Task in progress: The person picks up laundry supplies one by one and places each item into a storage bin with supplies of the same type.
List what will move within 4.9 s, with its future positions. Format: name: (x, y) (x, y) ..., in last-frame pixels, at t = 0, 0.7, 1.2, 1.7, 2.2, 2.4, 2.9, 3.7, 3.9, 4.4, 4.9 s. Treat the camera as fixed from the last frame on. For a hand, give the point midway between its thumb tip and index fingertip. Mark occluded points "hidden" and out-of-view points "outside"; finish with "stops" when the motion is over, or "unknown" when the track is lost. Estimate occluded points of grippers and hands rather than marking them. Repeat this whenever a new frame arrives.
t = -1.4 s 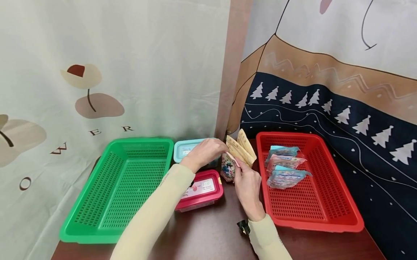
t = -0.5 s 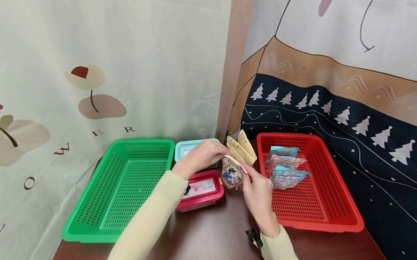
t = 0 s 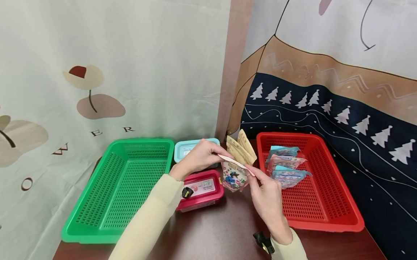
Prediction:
pink patterned laundry pouch: (235, 175) (251, 182) (268, 179) (286, 181) (290, 184) (291, 185) (290, 187) (287, 188) stops
left hand: (225, 160) (245, 165) (263, 164) (280, 167) (283, 171) (284, 173) (282, 175) (280, 177) (280, 177) (281, 181) (275, 179)
right hand: (240, 169) (265, 171) (285, 169) (304, 169) (304, 170) (304, 172) (302, 177) (297, 180) (297, 181) (294, 183) (295, 185)

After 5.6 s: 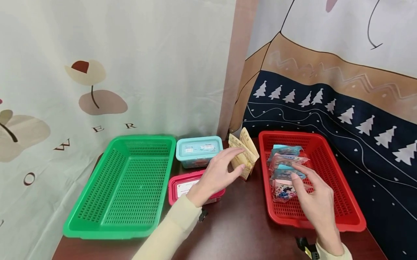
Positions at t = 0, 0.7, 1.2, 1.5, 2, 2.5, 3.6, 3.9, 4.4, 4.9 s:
left hand: (239, 159) (222, 146) (226, 141) (228, 140) (231, 144) (228, 148) (227, 149) (229, 150) (230, 150) (233, 151)
right hand: (288, 169) (251, 156) (239, 150) (239, 150) (241, 154) (239, 156) (241, 156) (245, 156) (252, 155) (258, 156)

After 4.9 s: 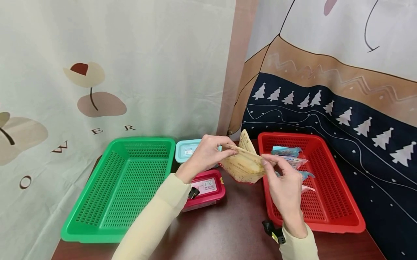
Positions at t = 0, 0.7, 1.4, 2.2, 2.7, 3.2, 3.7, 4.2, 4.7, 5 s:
yellow laundry pouch: (243, 165) (257, 171) (284, 182) (307, 191) (309, 195) (305, 198) (304, 200) stops
left hand: (232, 153) (244, 155) (271, 167) (301, 182) (302, 187) (293, 190) (291, 192) (290, 192) (289, 181) (281, 174)
right hand: (258, 158) (276, 160) (307, 167) (332, 176) (332, 182) (321, 187) (317, 190) (314, 190) (320, 180) (319, 178)

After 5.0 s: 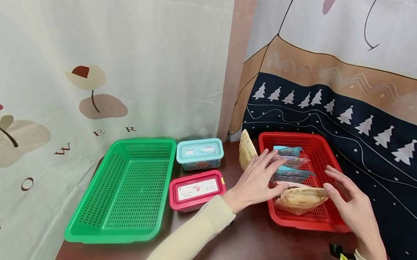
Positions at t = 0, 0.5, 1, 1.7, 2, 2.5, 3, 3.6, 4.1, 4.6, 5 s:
yellow laundry pouch: (246, 149) (246, 149) (246, 149) (246, 149) (246, 149) (248, 150) (245, 152) (240, 162) (232, 167) (228, 168) (229, 169)
left hand: (281, 173) (259, 159) (236, 153) (212, 148) (208, 147) (204, 146) (201, 148) (206, 153) (213, 151) (219, 154) (219, 157)
right hand: (320, 178) (312, 174) (297, 170) (252, 156) (246, 149) (248, 149) (246, 153) (247, 160) (238, 161) (232, 162) (235, 159)

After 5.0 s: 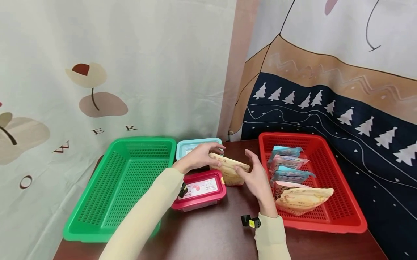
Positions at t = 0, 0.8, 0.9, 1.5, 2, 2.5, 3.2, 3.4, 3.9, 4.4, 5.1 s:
yellow laundry pouch: (230, 169) (230, 169) (232, 167) (239, 167) (246, 169) (254, 176) (275, 190) (281, 192) (295, 196) (306, 198) (309, 202)
left hand: (219, 157) (216, 163) (218, 160) (225, 155) (232, 156) (242, 160) (262, 173) (269, 176) (281, 185) (293, 190) (298, 193)
right hand: (235, 159) (232, 165) (235, 163) (244, 161) (254, 162) (265, 166) (289, 178) (295, 180) (306, 185) (319, 187) (321, 194)

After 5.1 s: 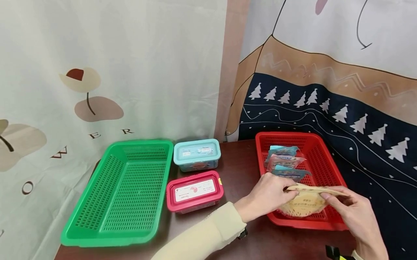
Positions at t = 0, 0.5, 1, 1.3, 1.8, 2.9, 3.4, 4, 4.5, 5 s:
pink lidded laundry pod box: (195, 191) (195, 191) (195, 191) (195, 191) (195, 191) (195, 191) (195, 191) (195, 191) (198, 190) (202, 188)
left hand: (294, 192) (289, 194) (285, 198) (285, 198) (279, 190) (200, 168) (189, 174) (187, 177) stops
right hand: (317, 192) (316, 197) (312, 200) (310, 199) (311, 189) (259, 174) (225, 175) (213, 175) (213, 178) (221, 177)

